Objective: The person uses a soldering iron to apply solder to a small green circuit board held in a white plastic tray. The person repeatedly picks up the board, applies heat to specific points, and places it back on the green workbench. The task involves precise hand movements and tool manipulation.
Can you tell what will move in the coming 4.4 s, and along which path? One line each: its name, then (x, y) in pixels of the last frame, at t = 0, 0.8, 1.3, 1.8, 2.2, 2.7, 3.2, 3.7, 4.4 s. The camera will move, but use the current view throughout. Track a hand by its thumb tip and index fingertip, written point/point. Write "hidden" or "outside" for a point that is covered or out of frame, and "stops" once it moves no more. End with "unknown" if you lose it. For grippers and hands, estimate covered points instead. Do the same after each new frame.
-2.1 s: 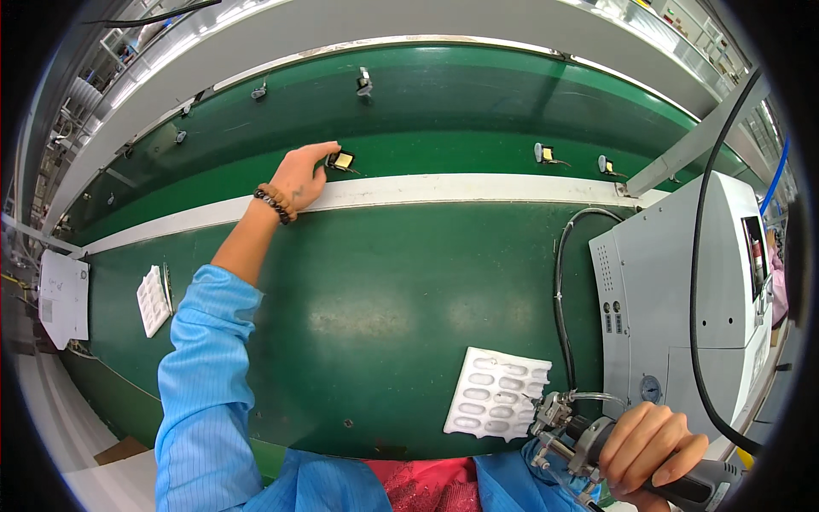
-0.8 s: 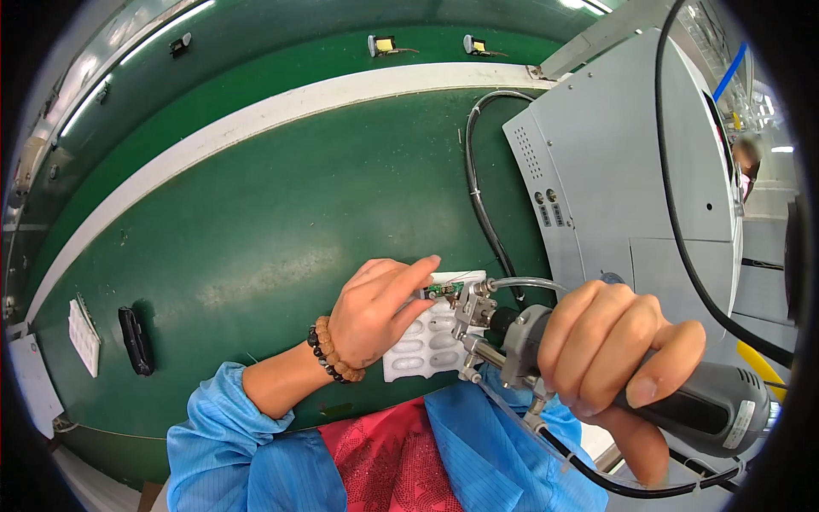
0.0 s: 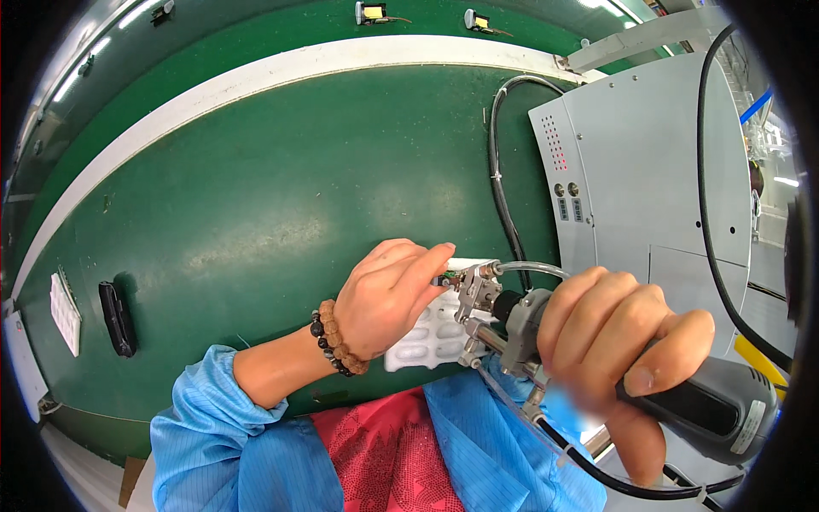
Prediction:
gray electric soldering tool: (601, 352) (641, 394) (652, 391) (643, 395) (641, 383) (608, 355) (591, 351) (644, 396) (639, 384)
small green circuit board: (444, 279) (242, 57) (107, 37) stops
small green circuit board: (371, 14) (371, 14) (309, 3) (462, 271) (461, 283) (446, 278) (439, 277) (459, 287) (85, 86)
small green circuit board: (477, 20) (477, 20) (477, 20) (477, 20) (477, 20) (477, 20) (477, 20) (477, 20) (275, 27)
left hand: (432, 289)/(450, 246) (232, 83)/(225, 72) (296, 35)/(304, 11) (407, 271)/(420, 250) (427, 292)/(437, 267) (427, 290)/(435, 265) (426, 289)/(433, 267) (430, 290)/(432, 264) (260, 53)/(270, 27)
right hand: (621, 488)/(643, 381) (671, 496)/(696, 436) (669, 472)/(677, 407) (674, 472)/(683, 426) (649, 484)/(676, 410) (618, 459)/(649, 392) (609, 497)/(630, 393) (674, 500)/(703, 445) (660, 473)/(676, 404)

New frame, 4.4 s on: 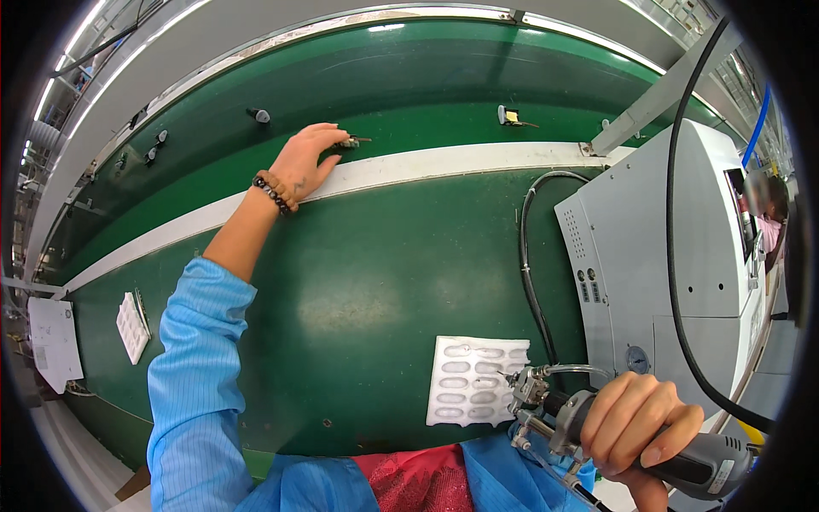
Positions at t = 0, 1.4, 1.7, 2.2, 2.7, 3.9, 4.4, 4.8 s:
gray electric soldering tool: (617, 435) (573, 409) (564, 406) (569, 406) (630, 438) (629, 432) (619, 437) (581, 413)
small green circuit board: (348, 142) (470, 352) (463, 350) (461, 352) (451, 332) (159, 188) stops
small green circuit board: (509, 116) (509, 116) (509, 116) (509, 116) (509, 116) (475, 301) (494, 352) (478, 350)
left hand: (337, 156)/(344, 134) (470, 365)/(476, 339) (470, 365)/(477, 339) (472, 365)/(478, 338) (445, 327)/(442, 298) (436, 304)/(448, 289) (468, 359)/(479, 344) (469, 362)/(480, 329)
right hand: outside/(653, 453) (580, 485)/(604, 433) (565, 482)/(594, 429) outside/(602, 433) outside/(676, 459) outside/(662, 454) outside/(655, 459) (584, 476)/(612, 431)

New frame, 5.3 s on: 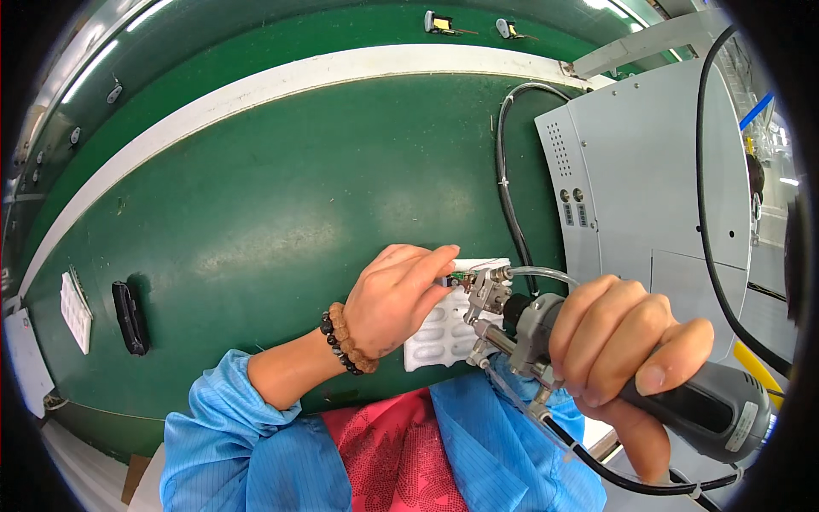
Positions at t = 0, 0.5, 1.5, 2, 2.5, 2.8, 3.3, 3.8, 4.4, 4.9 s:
gray electric soldering tool: (608, 356) (600, 349) (657, 394) (655, 376) (653, 392) (650, 377) (610, 358) (598, 351) (658, 396) (654, 388)
small green circuit board: (458, 278) (455, 279) (259, 28) (97, 87) stops
small green circuit board: (439, 23) (439, 23) (439, 23) outside (474, 275) (472, 282) (456, 277) (450, 276) (444, 263) (93, 70)
small green circuit board: (508, 28) (508, 28) (508, 28) (508, 28) (508, 28) (508, 28) (508, 28) (508, 28) (508, 28) (293, 32)
left hand: (445, 293)/(459, 249) (444, 292)/(459, 252) (256, 50)/(249, 39) (359, 40)/(364, 21) (425, 285)/(436, 267) (435, 294)/(444, 265) (437, 298)/(447, 266) (439, 296)/(449, 266) (410, 269)/(414, 242) (284, 52)/(288, 30)
right hand: (626, 439)/(650, 382) (616, 496)/(641, 377) (679, 462)/(691, 413) (671, 447)/(678, 411) (671, 483)/(691, 418) (662, 475)/(678, 403) (624, 464)/(650, 389) (612, 485)/(638, 384) (685, 498)/(720, 439) (664, 481)/(690, 407)

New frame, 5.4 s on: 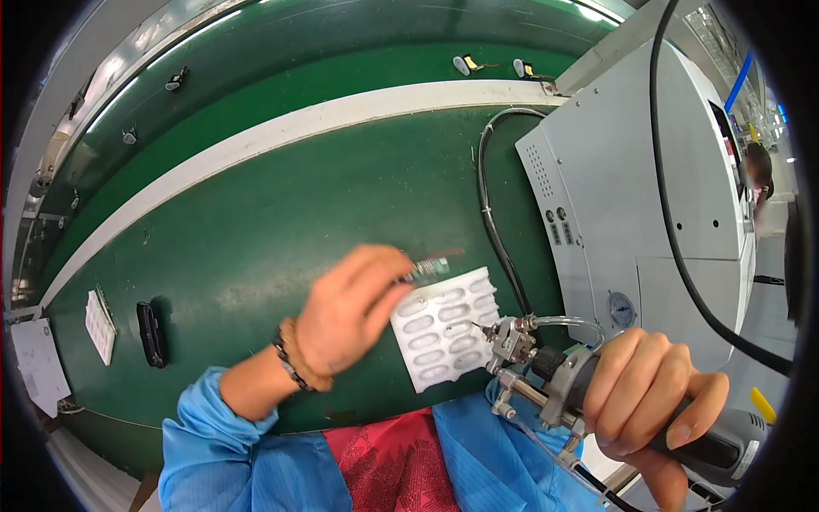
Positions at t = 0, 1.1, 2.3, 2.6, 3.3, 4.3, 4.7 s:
gray electric soldering tool: (624, 403) (545, 355) (633, 406) (627, 394) (623, 401) (545, 353) (536, 350)
small green circuit board: (429, 269) (415, 296) (245, 107) (106, 173) stops
small green circuit board: (466, 64) (466, 64) (466, 64) (466, 64) (442, 272) (426, 301) (422, 302)
left hand: (404, 286)/(404, 263) (432, 317)/(435, 284) (263, 128)/(253, 116) (328, 86)/(325, 67) (412, 291)/(417, 266) (431, 323)/(438, 298) (433, 325)/(440, 302)
right hand: (656, 502)/(676, 443) (562, 493)/(584, 383) (650, 491)/(680, 437) (641, 503)/(669, 420) outside/(673, 452) (556, 472)/(590, 385) (571, 509)/(576, 374)

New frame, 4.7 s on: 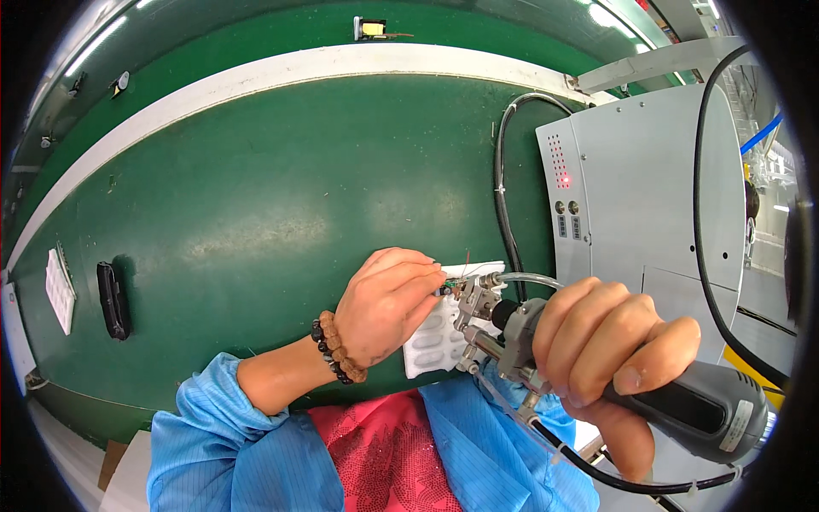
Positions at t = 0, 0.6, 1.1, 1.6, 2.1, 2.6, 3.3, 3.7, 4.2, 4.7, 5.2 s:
gray electric soldering tool: (595, 358) (633, 412) (640, 402) (638, 393) (637, 399) (610, 372) (604, 367) (642, 414) (649, 407) (651, 380) (646, 401)
small green circuit board: (450, 287) (447, 253) (50, 106) stops
small green circuit board: (370, 28) (370, 28) (318, 27) (455, 215) (476, 290) (460, 283) (457, 286) (472, 292) outside (179, 20) (179, 20)
small green circuit board: hidden hidden hidden (551, 44) (551, 44) (551, 44) (551, 44) (551, 44) (551, 44) (504, 28) (513, 181)
left hand: (432, 300)/(444, 277) (395, 251)/(394, 216) (297, 41)/(305, 15) (391, 227)/(402, 195) (431, 292)/(444, 269) (429, 292)/(440, 272) (435, 294)/(447, 273) (438, 293)/(443, 269) (289, 8)/outside (476, 48)/(491, 46) (434, 201)/(449, 182)
right hand: (616, 490)/(635, 385) (638, 496)/(675, 439) (625, 487)/(659, 422) (657, 467)/(667, 423) (643, 478)/(659, 425) (623, 460)/(637, 397) (617, 488)/(643, 402) (650, 499)/(679, 451) (642, 456)/(660, 419) (656, 480)/(698, 407) (659, 452)/(662, 426)

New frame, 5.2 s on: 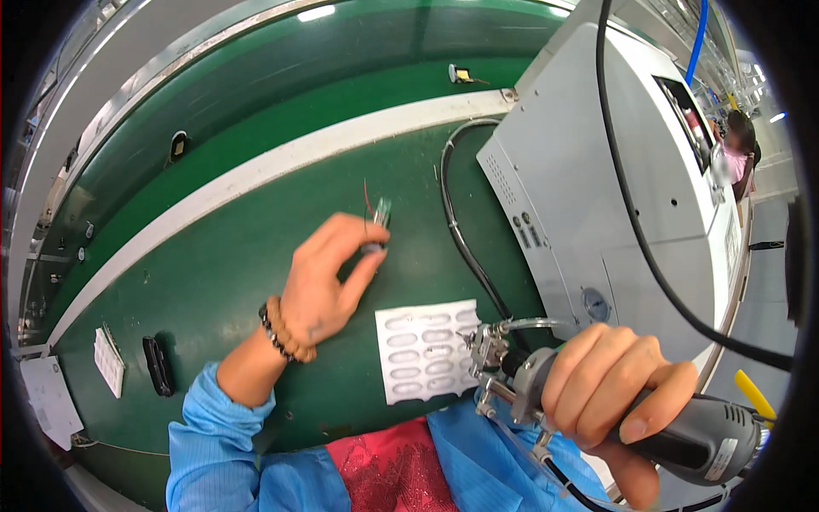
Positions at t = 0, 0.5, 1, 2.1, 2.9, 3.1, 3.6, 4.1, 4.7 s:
gray electric soldering tool: (591, 399) (594, 411) (529, 385) (459, 363) (590, 411) (581, 413) (579, 392) (583, 403) (529, 394)
small green circuit board: (379, 220) (437, 322) (423, 322) (401, 321) (379, 319) (296, 201) (193, 92) stops
small green circuit board: (459, 74) (459, 74) (459, 74) (459, 74) (459, 74) (459, 74) (331, 106) (396, 247) (423, 322)
left hand: (377, 253)/(382, 234) (405, 331)/(421, 318) (415, 338)/(413, 317) (413, 338)/(413, 318) (382, 328)/(376, 303) (286, 212)/(280, 193) (324, 115)/(326, 93) (376, 265)/(378, 241) (409, 336)/(407, 316)
right hand: (621, 463)/(628, 428) (625, 468)/(630, 437) (551, 470)/(566, 417) (453, 478)/(488, 401) outside/(652, 458) outside/(630, 453) (601, 501)/(618, 417) (606, 481)/(620, 436) (544, 498)/(570, 427)

